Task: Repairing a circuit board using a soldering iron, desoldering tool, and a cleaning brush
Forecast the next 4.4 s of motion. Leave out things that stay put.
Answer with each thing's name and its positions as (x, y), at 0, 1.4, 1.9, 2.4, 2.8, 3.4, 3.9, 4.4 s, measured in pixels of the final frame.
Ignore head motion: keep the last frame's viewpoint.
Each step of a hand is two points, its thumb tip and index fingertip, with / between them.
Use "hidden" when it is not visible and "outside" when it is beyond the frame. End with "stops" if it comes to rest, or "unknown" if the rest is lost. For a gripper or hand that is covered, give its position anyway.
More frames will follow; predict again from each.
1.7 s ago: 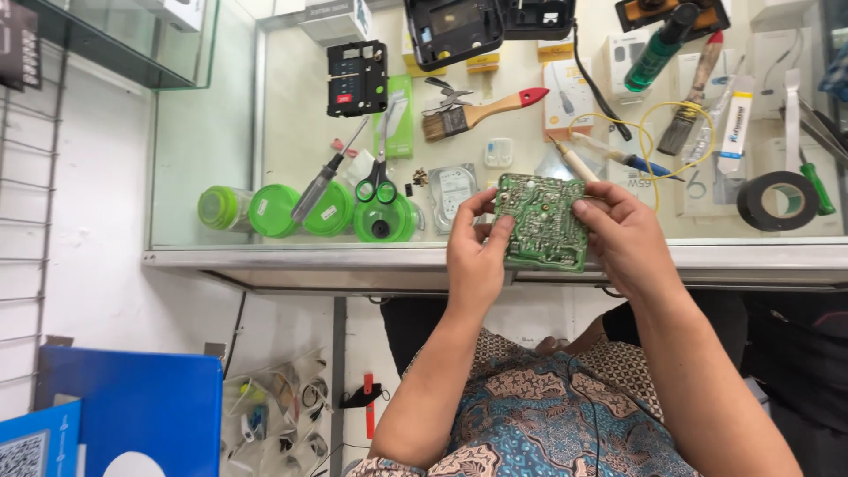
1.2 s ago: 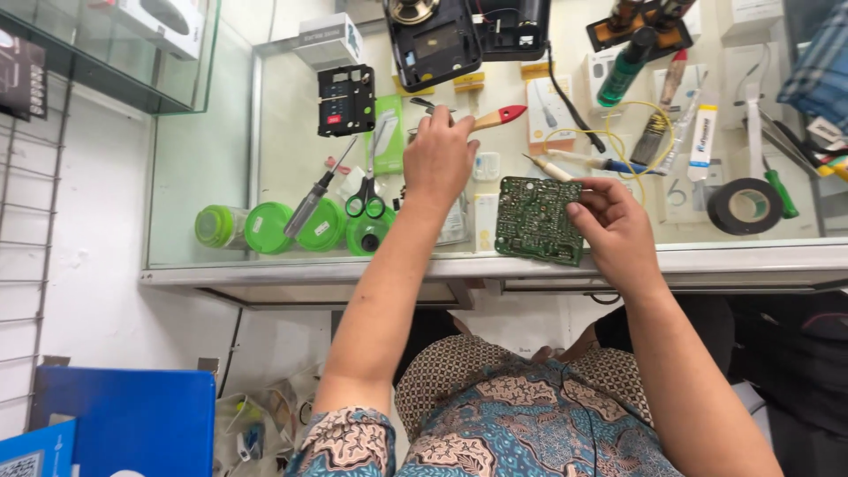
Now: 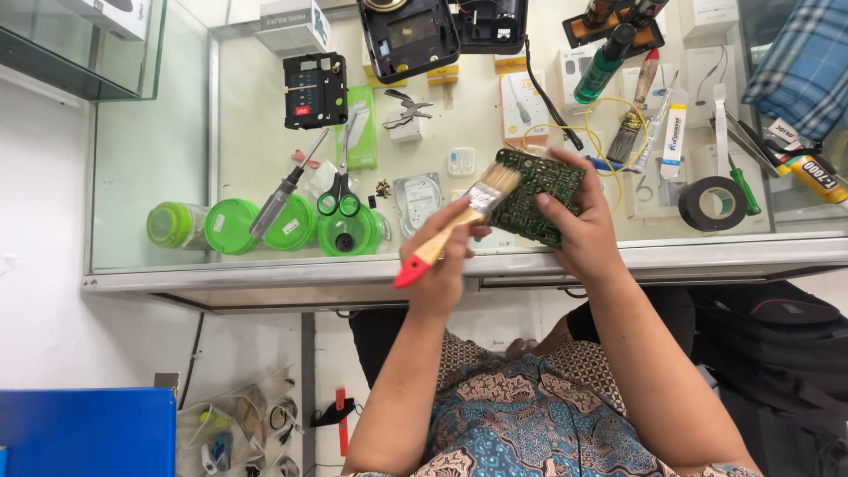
wooden brush with red handle tip: (458, 224) (492, 195) (525, 213) (505, 208) (470, 199) (466, 204) (430, 204) (437, 207)
left hand: (466, 228)/(471, 204) (501, 195)/(507, 183) (539, 211)/(543, 190) (515, 208)/(518, 194) (481, 192)/(491, 179) (477, 203)/(493, 193) (443, 205)/(443, 186) (445, 201)/(445, 190)
right hand: (543, 198)/(559, 151) (544, 201)/(556, 162) (541, 202)/(553, 162) (535, 201)/(544, 156) (537, 202)/(547, 157) (539, 199)/(551, 157) (556, 185)/(562, 146) (559, 188)/(564, 154)

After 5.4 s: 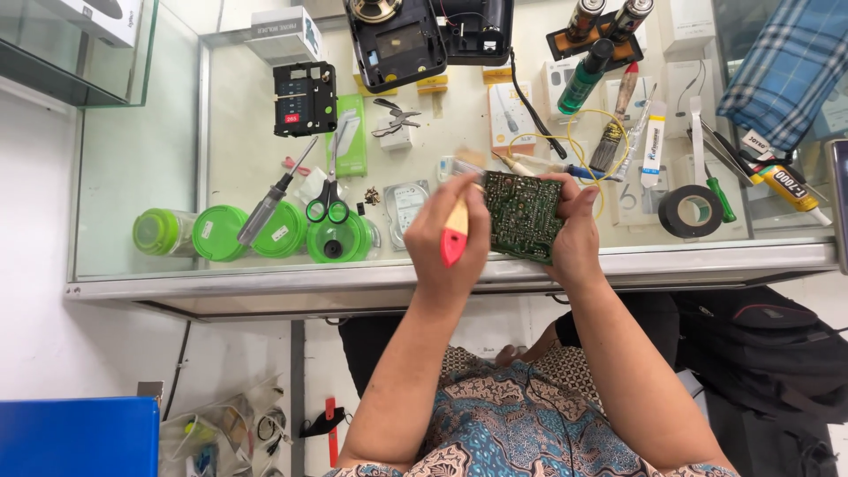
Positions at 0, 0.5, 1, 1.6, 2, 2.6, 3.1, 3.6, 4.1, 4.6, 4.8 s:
green circuit board: (519, 216) (516, 216) (517, 217) (524, 218) (528, 206) (526, 209) (489, 218) (479, 216) stops
wooden brush with red handle tip: (460, 209) (445, 207) (449, 215) (468, 208) (445, 197) (426, 184) (418, 185) stops
left hand: (470, 187)/(477, 172) (458, 186)/(456, 177) (465, 197)/(466, 180) (487, 203)/(491, 186) (430, 216)/(453, 173) (430, 207)/(449, 177) (444, 212)/(444, 199) (458, 178)/(458, 176) (455, 176)/(452, 172) (429, 221)/(440, 216) (431, 224)/(442, 218)
right hand: (603, 185)/(537, 175) (591, 184)/(529, 176) (590, 182)/(530, 175) (590, 181)/(536, 180) (613, 179)/(558, 171) (608, 171)/(549, 160) (529, 210)/(531, 204) (503, 235)/(527, 239) (503, 237)/(526, 241) (652, 118)/(653, 112) (591, 138)/(590, 128)

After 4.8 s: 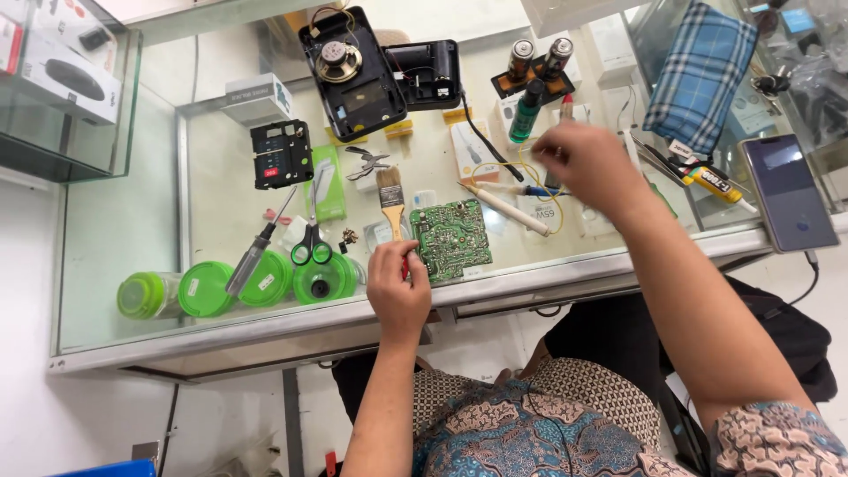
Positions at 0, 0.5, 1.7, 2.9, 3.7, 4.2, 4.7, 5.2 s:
white probe pen with yellow wire: (509, 209) (481, 197) (441, 274) (349, 258) (395, 298) (416, 241) (428, 233) (432, 232)
blue-tipped probe pen with yellow wire: (522, 189) hidden (576, 213) (561, 202) (551, 226) (548, 227) (543, 243) (529, 250)
left hand: (408, 250)/(417, 244) (411, 252)/(421, 246) (439, 271)/(408, 239) (354, 219)/(356, 212) (427, 266)/(425, 252) (453, 219)/(456, 219) (454, 210)/(453, 207) (458, 211)/(457, 210)
right hand: (539, 159)/(537, 151) (486, 216)/(497, 198) (604, 197)/(590, 189) (548, 199)/(560, 189) (536, 223)/(531, 203) (529, 225)/(517, 209) (521, 244)/(508, 226) (509, 257)/(493, 236)

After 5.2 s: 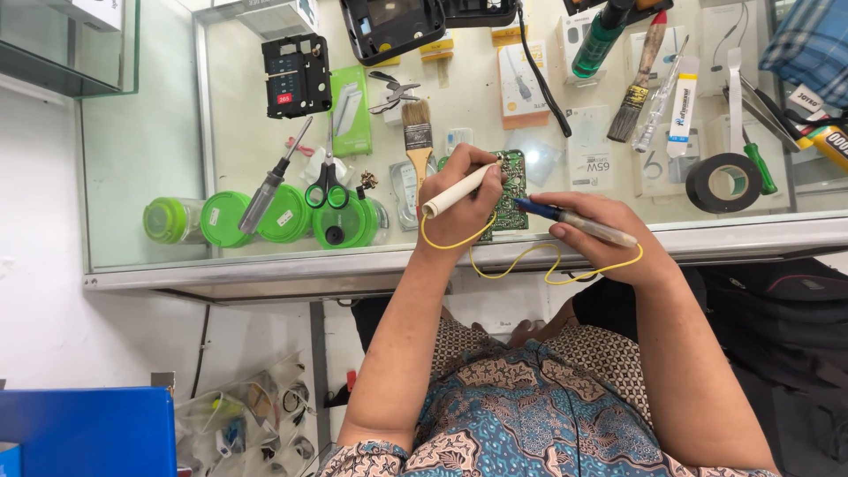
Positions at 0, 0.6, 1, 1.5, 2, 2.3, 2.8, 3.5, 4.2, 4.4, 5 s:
blue-tipped probe pen with yellow wire: (575, 220) (573, 220) (573, 221) (599, 206) (622, 180) (605, 168) (603, 160) stops
right hand: (548, 226)/(534, 198) (546, 224)/(531, 193) (543, 224)/(529, 194) (574, 206)/(558, 184) (586, 180)/(577, 173) (572, 170)/(563, 168) (574, 158)/(564, 160) (566, 162)/(559, 164) (565, 163)/(560, 166) (565, 164)/(560, 166) (570, 158)/(563, 161)

